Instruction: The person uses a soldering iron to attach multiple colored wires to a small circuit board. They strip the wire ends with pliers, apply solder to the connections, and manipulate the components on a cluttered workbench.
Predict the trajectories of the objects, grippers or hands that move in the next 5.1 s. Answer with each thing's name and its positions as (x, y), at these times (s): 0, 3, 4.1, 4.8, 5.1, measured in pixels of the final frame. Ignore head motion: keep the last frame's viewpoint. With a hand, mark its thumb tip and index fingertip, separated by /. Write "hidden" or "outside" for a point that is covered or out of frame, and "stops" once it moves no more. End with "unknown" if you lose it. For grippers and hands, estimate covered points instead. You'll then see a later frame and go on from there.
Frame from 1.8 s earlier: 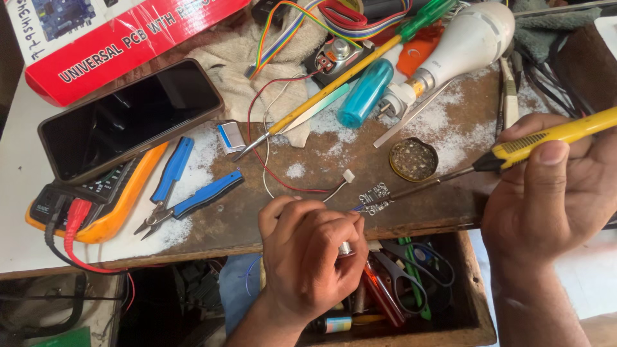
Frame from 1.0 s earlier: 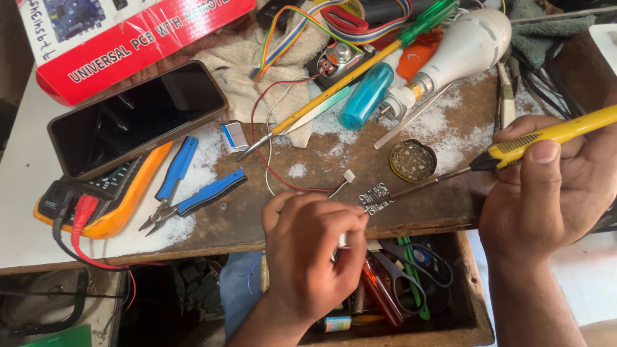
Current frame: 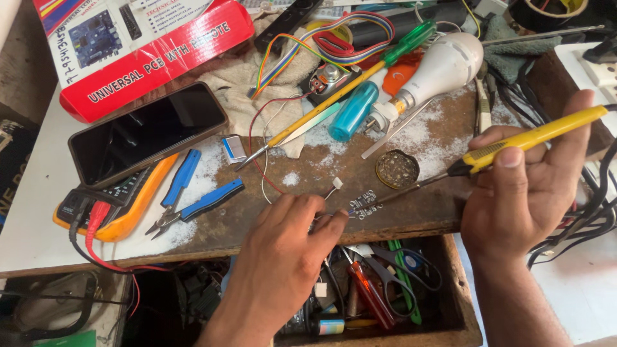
yellow soldering iron: (490, 156) (377, 202) (436, 233) (420, 210) (437, 201)
small circuit board with blue leads: (363, 204) hidden (376, 236) (372, 230) (382, 228)
left hand: (324, 238)/(340, 213) (345, 203)/(341, 197) (354, 260)/(356, 251) (333, 239)/(349, 222) (345, 236)/(352, 217)
right hand: (515, 152)/(578, 109) (429, 238)/(423, 221) (390, 279)/(415, 253) (379, 248)/(402, 222) (417, 230)/(426, 211)

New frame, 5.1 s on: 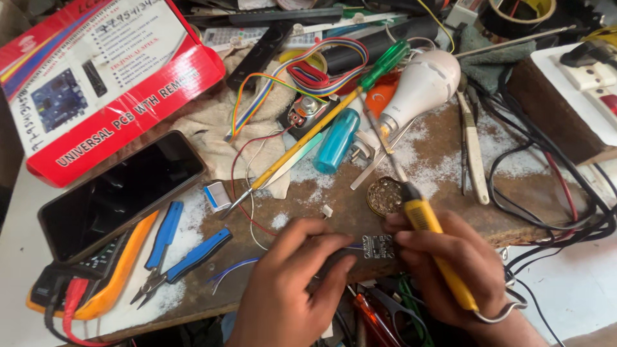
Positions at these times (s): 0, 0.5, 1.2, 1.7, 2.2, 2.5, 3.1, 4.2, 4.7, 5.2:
yellow soldering iron: (424, 220) (536, 181) (500, 194) (499, 196) (497, 195) (520, 190) (526, 194) (432, 266) (430, 256) (452, 255)
small circuit board with blue leads: (378, 247) (377, 243) (377, 243) (377, 243) (377, 243) (377, 243) (377, 243) (359, 266) (368, 266) (387, 279)
small red solder spool: hidden hidden hidden hidden hidden (316, 272) (299, 190) (297, 206) stops
left hand: (340, 266)/(345, 246) (341, 275)/(344, 259) (349, 261)/(346, 255) (349, 260)/(347, 251) (349, 264)/(350, 251) (337, 247)/(334, 238) (332, 255)/(343, 230) (328, 271)/(333, 258) (345, 269)/(338, 262) (372, 316)/(366, 305)
right hand: (410, 251)/(414, 232) (559, 194)/(548, 170) (535, 191)/(527, 164) (523, 193)/(523, 164) (520, 197)/(525, 163) (528, 196)/(535, 161) (565, 206)/(600, 145) (418, 323)/(436, 311) (406, 316)/(427, 301) (422, 321)/(446, 296)

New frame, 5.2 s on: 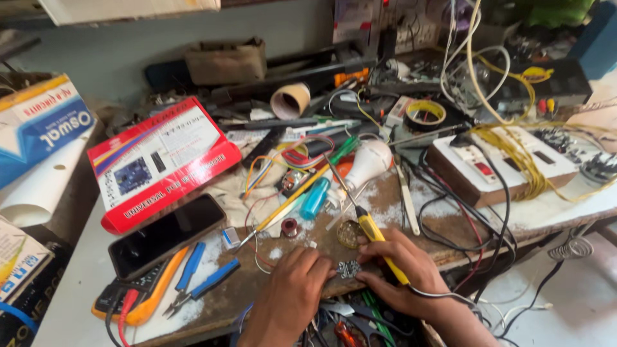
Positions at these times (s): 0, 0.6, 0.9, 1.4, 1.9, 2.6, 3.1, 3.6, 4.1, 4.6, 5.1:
yellow soldering iron: (371, 229) (447, 212) (436, 217) (429, 216) (442, 220) (433, 226) (429, 226) (432, 225) (430, 226) (435, 235) (436, 245)
small circuit board with blue leads: (348, 269) (350, 260) (349, 258) (347, 259) (346, 257) (346, 257) (346, 256) (346, 254) (347, 255) (349, 261) (351, 275)
left hand: (332, 276)/(328, 269) (324, 268)/(328, 257) (323, 264)/(326, 254) (323, 262)/(324, 253) (320, 263)/(324, 253) (315, 267)/(323, 253) (318, 264)/(324, 253) (318, 263)/(325, 252) (318, 264)/(325, 252) (321, 273)/(326, 260) (330, 282)/(333, 276)
right hand: (361, 276)/(368, 249) (467, 221)/(464, 209) (458, 221)/(473, 210) (449, 221)/(463, 211) (465, 223)/(467, 205) (455, 226)/(455, 210) (451, 225)/(452, 210) (456, 225)/(455, 209) (452, 224)/(452, 209) (459, 230)/(457, 214) (458, 237)/(457, 216)

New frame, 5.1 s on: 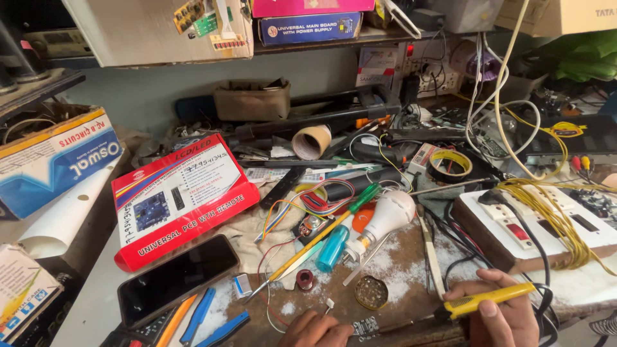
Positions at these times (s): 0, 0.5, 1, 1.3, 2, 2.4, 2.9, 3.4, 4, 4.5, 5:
yellow soldering iron: (463, 306) (463, 304) (465, 302) (464, 302) (465, 300) (465, 300) (479, 290) outside outside outside hidden
small circuit board with blue leads: (365, 329) (365, 325) (367, 323) (368, 323) (368, 321) (367, 321) (367, 320) (358, 313) (366, 314) (368, 325) outside
left hand: (343, 338)/(346, 332) (346, 342)/(349, 336) outside/(353, 336) outside/(355, 335) outside/(356, 333) outside/(356, 333) outside/(353, 330) (337, 342)/(349, 324) (347, 345)/(359, 324) outside/(348, 322) outside
right hand: (489, 300)/(487, 274) (489, 301)/(484, 272) (492, 298)/(486, 266) (492, 298)/(487, 267) (494, 298)/(488, 267) (494, 299)/(487, 267) (508, 290)/(501, 266) outside outside outside outside

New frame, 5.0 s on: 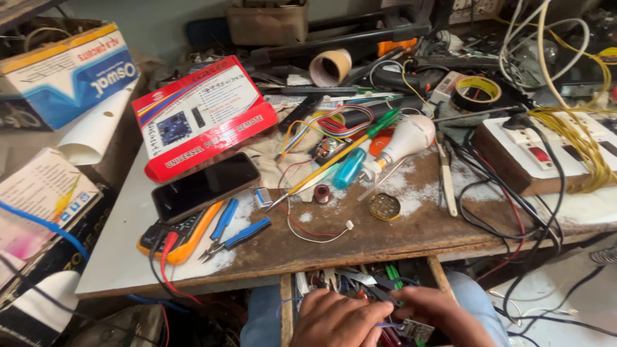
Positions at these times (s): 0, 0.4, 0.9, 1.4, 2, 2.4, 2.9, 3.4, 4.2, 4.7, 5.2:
small circuit board with blue leads: (415, 330) (365, 298) (358, 246) (362, 251) stops
rainbow ribbon cable: (302, 131) (302, 131) (302, 131) (302, 131) (321, 127) (313, 157) (313, 171) (309, 176) (318, 191) (319, 195) (317, 201)
left hand: (376, 325)/(382, 306) (350, 295)/(350, 278) (354, 223)/(361, 226) (312, 205)/(320, 188) (306, 128)/(303, 121) (316, 195)/(314, 191) (332, 245)/(340, 230) (326, 240)/(328, 223) (323, 257)/(322, 246) (328, 322)/(332, 313) (333, 340)/(335, 332)
right hand: (422, 339)/(415, 295) (375, 321)/(365, 287) (375, 310)/(362, 290) (374, 309)/(363, 289) (379, 306)/(370, 288) (382, 308)/(373, 291) (371, 222)/(359, 206) (340, 248)/(337, 227) (340, 275)/(343, 259) (343, 301)/(346, 282) (349, 312)/(345, 289)

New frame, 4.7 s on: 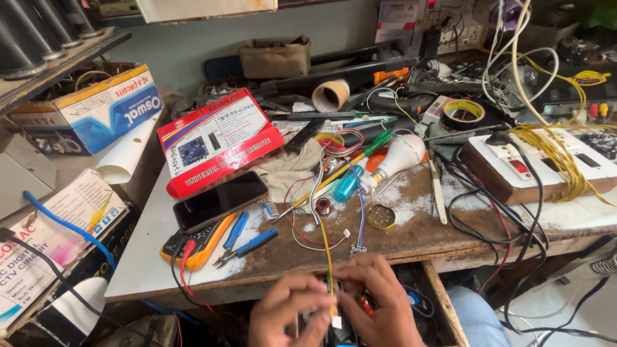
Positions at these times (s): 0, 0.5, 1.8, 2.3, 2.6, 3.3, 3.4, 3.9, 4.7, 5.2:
rainbow ribbon cable: (314, 200) (315, 209) (318, 209) (318, 211) (317, 210) (324, 210) (324, 210) (320, 213) (319, 201) (319, 209)
yellow-green wire strand: hidden hidden hidden hidden hidden hidden hidden (302, 224) (297, 176) (309, 222)
left hand: (323, 309)/(326, 300) (331, 333)/(333, 325) (320, 297)/(318, 292) (324, 292)/(324, 290) (328, 306)/(328, 297) (328, 313)/(327, 306) (321, 309)/(322, 303) (289, 201)/(288, 201) (275, 123)/(275, 129) (236, 217)/(250, 216)
right hand: (338, 293)/(339, 275) (346, 310)/(343, 289) (336, 308)/(338, 298) (343, 303)/(347, 293) (346, 304)/(341, 297) (349, 309)/(347, 307) (346, 313)/(348, 312) (331, 304)/(335, 306) (336, 299)/(342, 302) (332, 299)/(339, 284)

